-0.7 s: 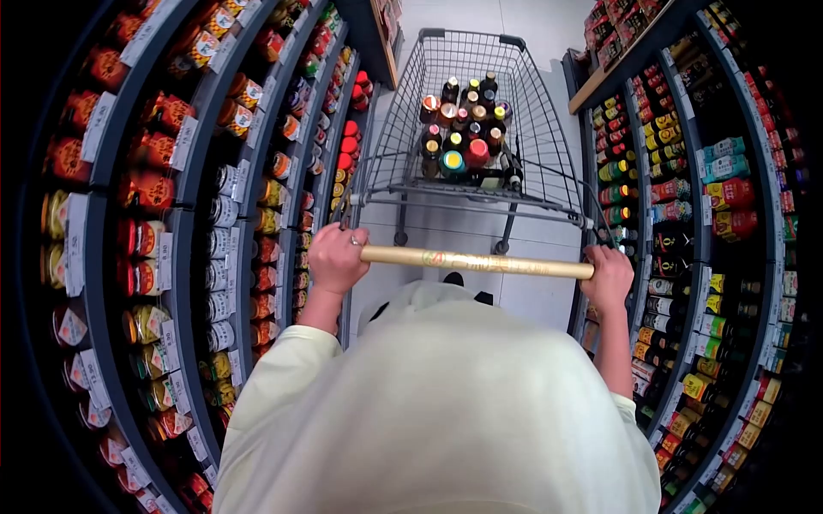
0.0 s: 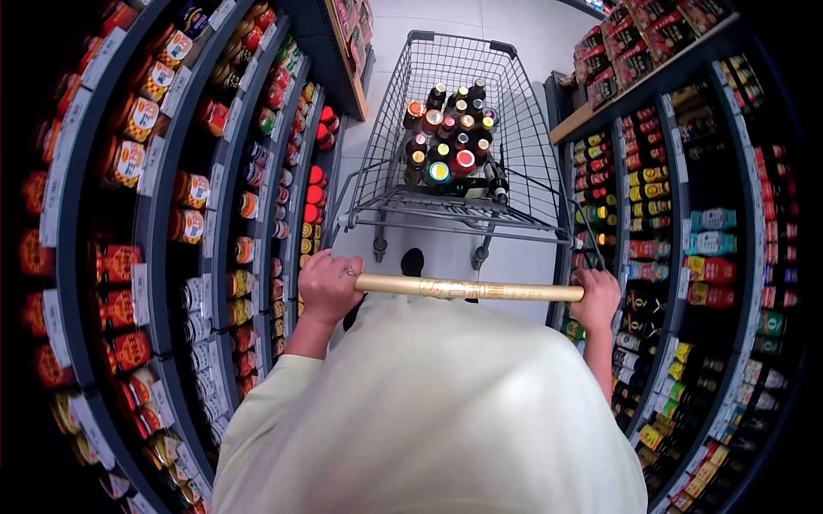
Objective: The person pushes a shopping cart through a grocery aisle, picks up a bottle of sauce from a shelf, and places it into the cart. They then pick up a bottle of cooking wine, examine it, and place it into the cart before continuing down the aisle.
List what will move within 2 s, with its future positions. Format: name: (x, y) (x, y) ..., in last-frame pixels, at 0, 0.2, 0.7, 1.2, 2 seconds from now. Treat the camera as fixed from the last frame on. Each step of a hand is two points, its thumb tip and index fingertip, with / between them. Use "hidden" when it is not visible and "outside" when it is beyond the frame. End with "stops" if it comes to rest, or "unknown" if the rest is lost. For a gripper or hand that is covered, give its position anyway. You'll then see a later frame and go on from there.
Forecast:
wire shopping cart with gold handle: (460, 164) (456, 129) (474, 65) (489, 17) outside
left hand: (359, 265)/(356, 267) (362, 231)/(366, 228) (390, 135)/(398, 129) (413, 57)/(418, 53) outside
right hand: (580, 287)/(579, 278) (585, 255)/(584, 246) (595, 171)/(592, 164) (589, 99)/(586, 92) (568, 30)/(565, 24)

